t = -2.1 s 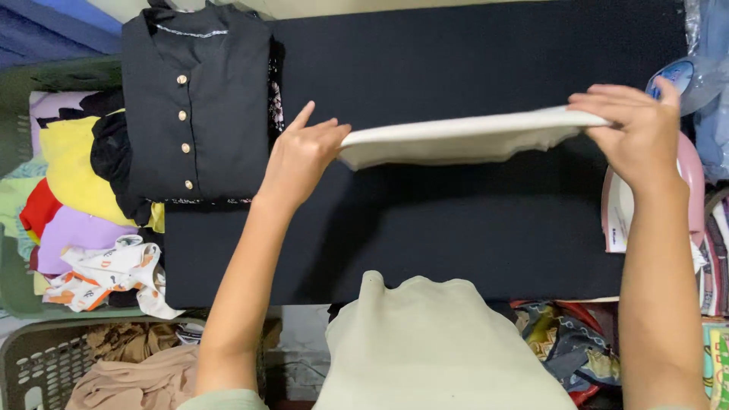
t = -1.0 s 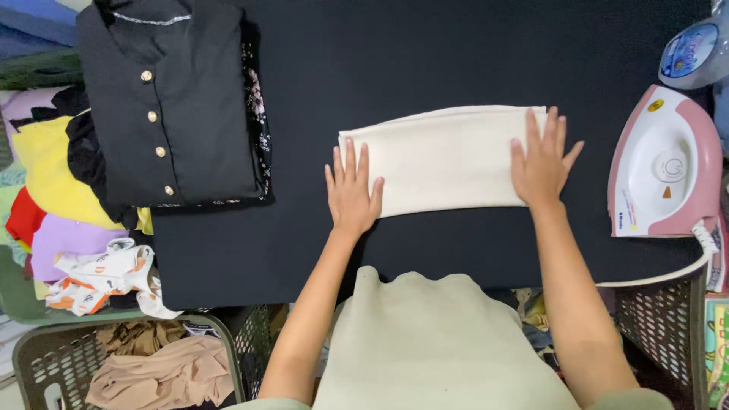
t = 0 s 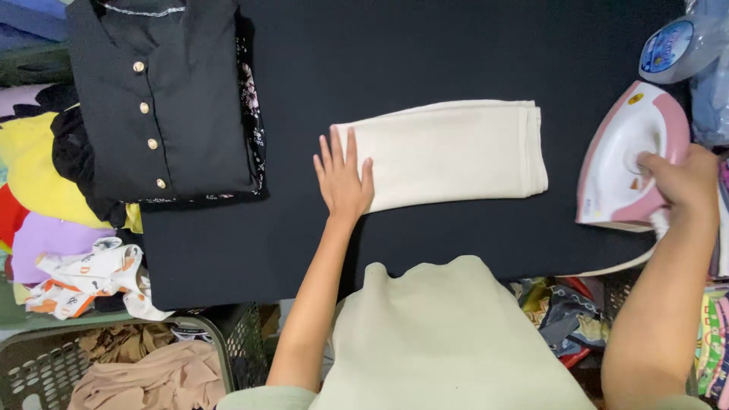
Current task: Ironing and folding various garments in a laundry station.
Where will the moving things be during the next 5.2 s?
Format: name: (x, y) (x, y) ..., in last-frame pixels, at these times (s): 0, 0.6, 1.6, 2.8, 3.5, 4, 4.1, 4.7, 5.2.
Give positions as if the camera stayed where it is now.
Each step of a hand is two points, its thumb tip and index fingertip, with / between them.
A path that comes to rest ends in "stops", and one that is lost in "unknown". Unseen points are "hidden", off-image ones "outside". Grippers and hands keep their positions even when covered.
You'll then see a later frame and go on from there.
pink and white iron: (632, 162) (392, 167) (615, 164) (615, 164) (602, 156) (435, 161) (432, 166) (435, 209) (411, 221)
left hand: (368, 163)/(349, 133) (340, 202)/(322, 179) (396, 211)/(402, 176) (337, 166)/(328, 175) (374, 171)/(359, 137) (340, 178)/(335, 147) (338, 179)/(335, 148) (331, 174)/(334, 149) (321, 168)/(331, 148)
right hand: (644, 163)/(654, 158) (386, 168)/(402, 153) (506, 194)/(522, 156) (506, 139)/(529, 138) (626, 163)/(643, 151) (445, 160)/(437, 146) (445, 172)/(436, 157) (443, 219)/(435, 213) (416, 228)/(406, 221)

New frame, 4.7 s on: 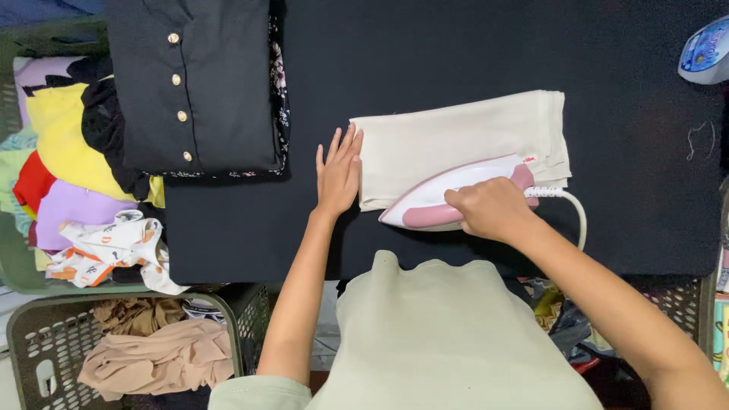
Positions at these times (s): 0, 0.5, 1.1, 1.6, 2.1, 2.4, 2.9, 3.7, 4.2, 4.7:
cream white cloth: (458, 146) (458, 146) (458, 146) (458, 146) (481, 144) (506, 137) (508, 136) (497, 146) (495, 149) (504, 147)
pink and white iron: (461, 199) (435, 210) (448, 154) (592, 159) (643, 165) stops
left hand: (356, 157)/(360, 131) (346, 149)/(357, 130) (397, 145)/(396, 110) (390, 146)/(370, 116) (387, 158)/(373, 155) (435, 146)/(426, 139) (476, 135)/(469, 122) (474, 177)/(445, 122) (445, 202)/(444, 158) (442, 142)/(430, 143)
right hand: (467, 210)/(460, 204) (439, 218)/(429, 209) (443, 152)/(462, 138) (603, 159)/(622, 152) (447, 139)/(453, 108) (457, 140)/(450, 112) (466, 134)/(440, 125) (490, 173)/(491, 173) (494, 178)/(506, 172) (459, 147)/(485, 114)

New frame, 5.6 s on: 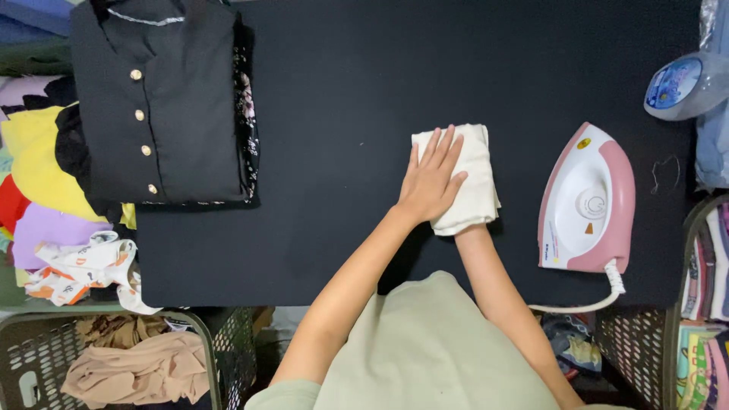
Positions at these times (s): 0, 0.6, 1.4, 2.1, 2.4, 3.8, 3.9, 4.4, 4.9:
cream white cloth: (459, 180) (449, 166) (458, 175) (420, 201) (412, 200) stops
pink and white iron: (587, 203) (587, 203) (587, 203) (587, 203) (587, 203) (403, 202) (400, 199) (429, 242) (535, 208)
left hand: (464, 171)/(459, 134) (455, 184)/(433, 149) (457, 152)/(451, 119) (386, 203)/(371, 210) (409, 202)/(395, 167) (329, 223)/(309, 201) (325, 224)/(306, 201) (345, 218)/(336, 191) (377, 221)/(351, 201)
right hand: (483, 159)/(459, 137) (480, 155)/(488, 153) (470, 180)/(494, 152) (462, 183)/(484, 156) (415, 192)/(425, 158) (400, 206)/(398, 177) (394, 201)/(394, 175) (438, 244)/(439, 220) (533, 201)/(563, 177)

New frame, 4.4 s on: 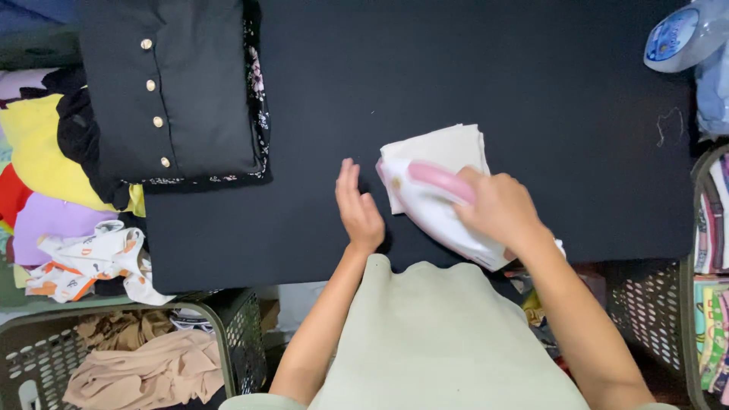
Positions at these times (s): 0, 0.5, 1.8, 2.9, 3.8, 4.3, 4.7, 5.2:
cream white cloth: (434, 162) (434, 162) (374, 197) (158, 93) stops
pink and white iron: (448, 211) (550, 173) (564, 179) (564, 179) (564, 179) (564, 179) (596, 180) (688, 179)
black hijab: (79, 131) (79, 131) (79, 131) (79, 131) outside (441, 150) (455, 105) (459, 106)
left hand: (361, 191)/(351, 166) (390, 197)/(363, 178) (347, 180)/(357, 159) (168, 90)/(128, 53) (84, 187)/(80, 189) (369, 216)/(352, 179) (418, 152)/(399, 118) (431, 159)/(425, 151)
right hand: (457, 212)/(456, 189) (547, 165)/(576, 141) (381, 182)/(375, 160) (162, 66)/(141, 18) (276, 184)/(281, 156) (480, 140)/(511, 115) (607, 172)/(623, 156) (518, 153)/(505, 133)

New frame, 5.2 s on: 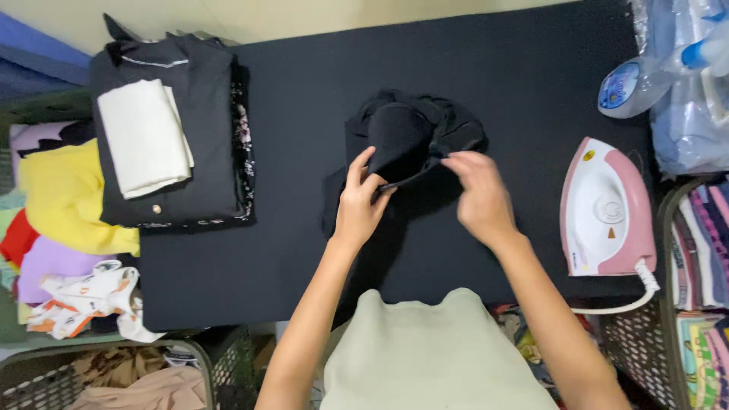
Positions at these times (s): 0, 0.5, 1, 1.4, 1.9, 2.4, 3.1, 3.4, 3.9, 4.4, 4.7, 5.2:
black hijab: (410, 142) (376, 149) (426, 138) (435, 115) (394, 172) (396, 163) (399, 163) (411, 156) (431, 73) (420, 89) (420, 146) (422, 159)
left hand: (388, 190)/(382, 182) (285, 182)/(275, 178) (317, 94)/(294, 92) (290, 178)/(256, 183) (288, 234)/(268, 232) (311, 168)/(300, 168) (310, 149)/(302, 151) (290, 134)/(289, 139) (219, 23)/(214, 54) (267, 132)/(264, 123) (306, 211)/(309, 204) (321, 212)/(290, 205)
right hand: (467, 183)/(452, 165) (461, 173)/(467, 147) (569, 100)/(562, 79) outside (453, 145)/(466, 125) (486, 136)/(502, 132) (508, 118)/(528, 110) (559, 114)/(562, 109) outside (599, 117)/(624, 124) (522, 214)/(525, 215) (623, 200)/(630, 178)

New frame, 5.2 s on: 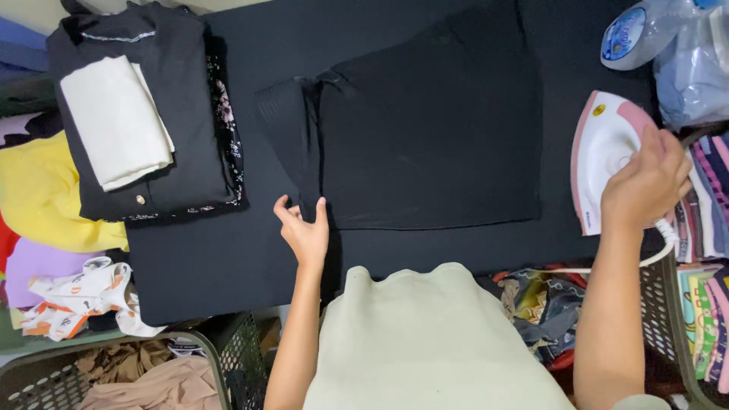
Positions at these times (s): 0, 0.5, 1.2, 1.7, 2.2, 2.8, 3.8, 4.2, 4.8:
black hijab: (421, 137) (415, 140) (421, 156) (407, 145) (405, 132) (401, 123) stops
left hand: (319, 200)/(286, 195) (298, 175)/(290, 180) (260, 118)/(249, 134) (220, 112)/(206, 120) (218, 106)/(201, 110) (222, 102)/(204, 103) (337, 111)/(310, 79) (402, 187)/(397, 138) (441, 201)/(443, 160)
right hand: (637, 167)/(644, 143) (510, 177)/(526, 187) (517, 45)/(531, 47) (534, 24)/(554, 24) (522, 12)/outside (520, 7)/outside (450, 64)/(464, 24) (479, 122)/(494, 89) (525, 168)/(536, 147)

